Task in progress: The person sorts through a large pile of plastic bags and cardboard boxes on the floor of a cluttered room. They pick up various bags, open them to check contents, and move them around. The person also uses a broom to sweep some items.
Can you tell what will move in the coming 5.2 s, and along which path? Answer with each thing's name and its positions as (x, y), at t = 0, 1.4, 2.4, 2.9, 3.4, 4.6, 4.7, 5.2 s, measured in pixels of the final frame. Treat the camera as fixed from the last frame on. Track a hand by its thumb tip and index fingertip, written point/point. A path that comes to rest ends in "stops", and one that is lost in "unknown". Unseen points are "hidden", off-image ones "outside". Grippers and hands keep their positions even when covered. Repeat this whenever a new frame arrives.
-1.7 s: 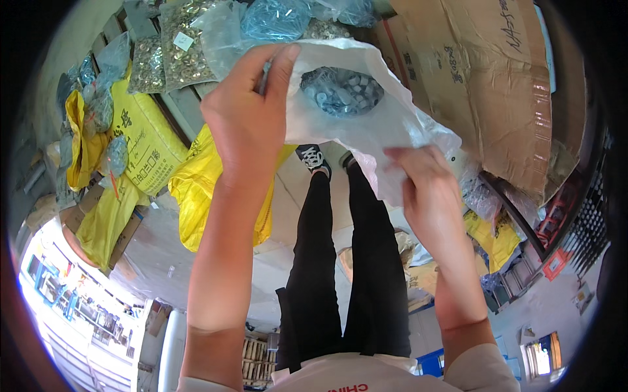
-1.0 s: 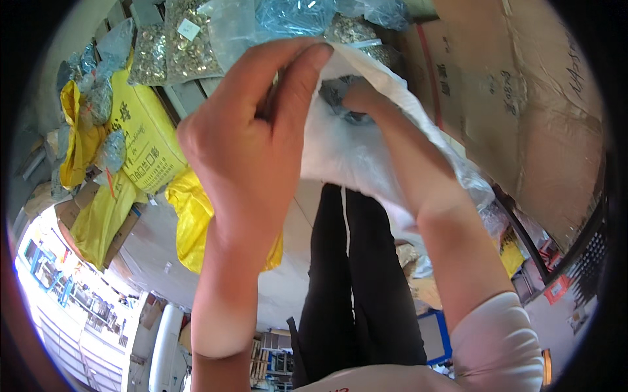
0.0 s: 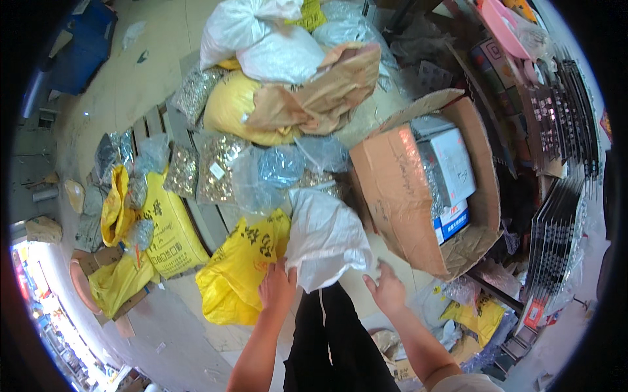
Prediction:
open white woven sack: (326, 238) (299, 260) (314, 237) (322, 230) (308, 249) (335, 218) (331, 224) (325, 235)
large cardboard box: (427, 186) (397, 187) (421, 187) stops
left hand: (295, 270)/(283, 261) (335, 282)/(320, 283) (308, 285)/(303, 280) (310, 270)/(305, 272) (291, 301)/(289, 295) (352, 256)/(347, 251) (346, 265)/(342, 258) (241, 292)/(230, 281)
right hand: (368, 277)/(379, 264) (373, 266)/(384, 237) (374, 263)/(382, 235) (397, 248)/(403, 237) (397, 244)/(404, 243) (405, 243)/(410, 243) (407, 239)/(413, 241) (417, 233)/(429, 217)

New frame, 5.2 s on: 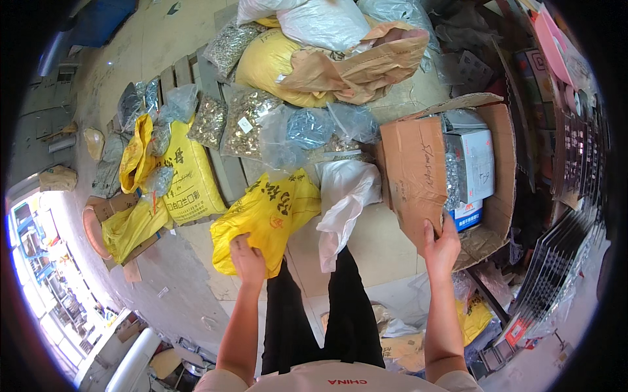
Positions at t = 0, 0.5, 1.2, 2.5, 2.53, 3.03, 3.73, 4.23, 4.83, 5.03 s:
open yellow sack with black print: (263, 220) (265, 224) (269, 222) (252, 199) stops
left hand: (254, 247)/(246, 235) (242, 251)/(235, 243) (185, 264)/(184, 258) (132, 190)/(136, 191) (128, 188)/(133, 189) (109, 115)/(111, 120) outside outside outside outside
right hand: (431, 222)/(445, 209) (267, 255)/(286, 238) (284, 241)/(294, 236) (263, 230)/(268, 233) (262, 222)/(266, 225) (229, 110)/(233, 117) (198, 10)/(196, 16) outside outside outside

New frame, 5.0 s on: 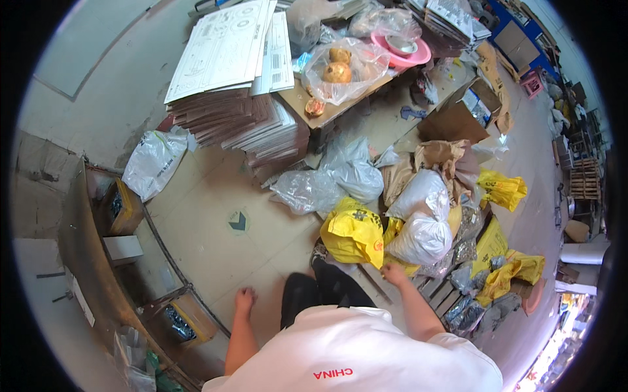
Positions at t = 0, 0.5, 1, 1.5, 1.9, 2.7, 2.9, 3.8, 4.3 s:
clear plastic bag: (303, 190) (303, 190) (303, 190) (304, 189) (299, 187) (193, 252) (256, 221) hidden hidden
empty white woven sack: hidden hidden hidden hidden hidden (310, 187) (309, 191) (275, 215) (214, 239)
left hand: (249, 288)/(252, 289) (252, 270)/(254, 271) (227, 265)/(229, 265) (265, 221)/(260, 222) (283, 196)/(267, 200) (192, 234)/(185, 228) (247, 225)/(238, 221) (210, 287)/(204, 275) (160, 305)/(150, 296)
right hand: (381, 268)/(381, 270) (356, 253)/(356, 255) (299, 219)/(309, 215) (302, 204)/(321, 205) (291, 205)/(292, 208) (308, 197)/(315, 196) (296, 193)/(309, 193) (288, 205)/(298, 210) (262, 230)/(264, 229)

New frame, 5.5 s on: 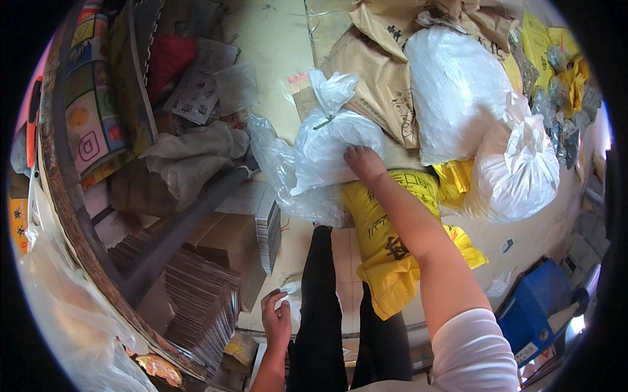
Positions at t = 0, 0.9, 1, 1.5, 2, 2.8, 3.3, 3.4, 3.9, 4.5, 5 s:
small tied white sack: (336, 145) (343, 187) (346, 196) (354, 225) (368, 144) (374, 140) (385, 145) (383, 144) (397, 152) (509, 223) (509, 223)
clear plastic bag: (285, 176) (285, 176) (285, 176) (285, 176) (292, 170) (344, 186) (328, 178) (299, 162) (201, 88) hidden hidden
left hand: (286, 304)/(285, 297) (317, 241)/(325, 240) (329, 233)/(341, 237) (364, 256)/(356, 242) (320, 189)/(304, 189) (307, 187)/(311, 177) (273, 168)/(276, 160) (243, 160)/(248, 152) (187, 171)/(174, 169) (461, 238)/(441, 225) (549, 235)/(550, 217)
right hand: (354, 165)/(353, 160) (350, 257)/(353, 259) (361, 280)/(360, 282) (393, 318)/(389, 323) (411, 174)/(406, 180) (404, 213)/(417, 188) (396, 237)/(408, 212) (392, 236)/(404, 213) (387, 258)/(402, 235) (473, 296)/(479, 284) (487, 323)/(490, 318)

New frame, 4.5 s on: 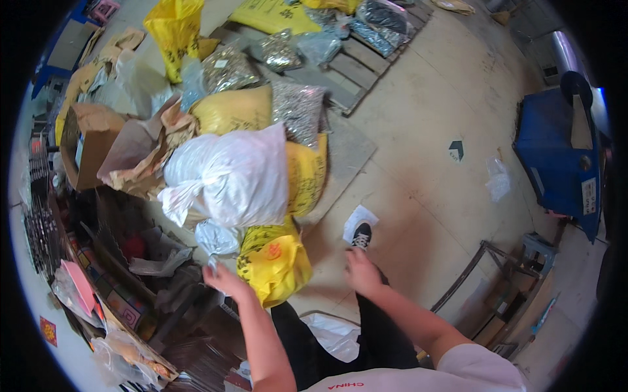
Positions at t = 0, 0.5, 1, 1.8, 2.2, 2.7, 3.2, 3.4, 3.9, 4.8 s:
left hand: (217, 264)/(207, 265) (319, 170)/(296, 162) (249, 186)/(225, 193) (281, 169)/(256, 180) (344, 68)/(335, 73) (342, 48)/(339, 52) (336, 44)/(334, 48) (333, 43)/(332, 46) (337, 44)/(337, 50) (287, 65)/(286, 72)
right hand: (349, 269)/(347, 254) (460, 254)/(462, 246) (430, 162)/(425, 154) (347, 15)/(342, 14) (305, 0)/(298, 3) outside outside outside outside (419, 9)/(419, 15)

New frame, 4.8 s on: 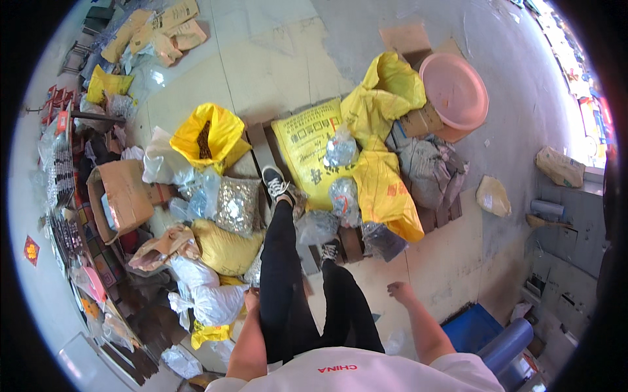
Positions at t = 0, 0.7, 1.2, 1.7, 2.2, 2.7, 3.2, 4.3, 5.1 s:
left hand: (259, 290)/(257, 289) (224, 240)/(227, 241) (239, 225)/(242, 228) (212, 184)/(216, 190) (184, 160)/(191, 163) (160, 160)/(166, 161) (131, 143)/(138, 146) (144, 140)/(150, 139) (147, 126)/(155, 126)
right hand: (391, 288)/(388, 287) (367, 216)/(364, 219) (376, 125)/(380, 131) (352, 32)/(357, 40) (227, 17)/(232, 18) (172, 37)/(175, 39) (122, 55)/(125, 56) (113, 64)/(116, 64) (108, 91)/(110, 91)

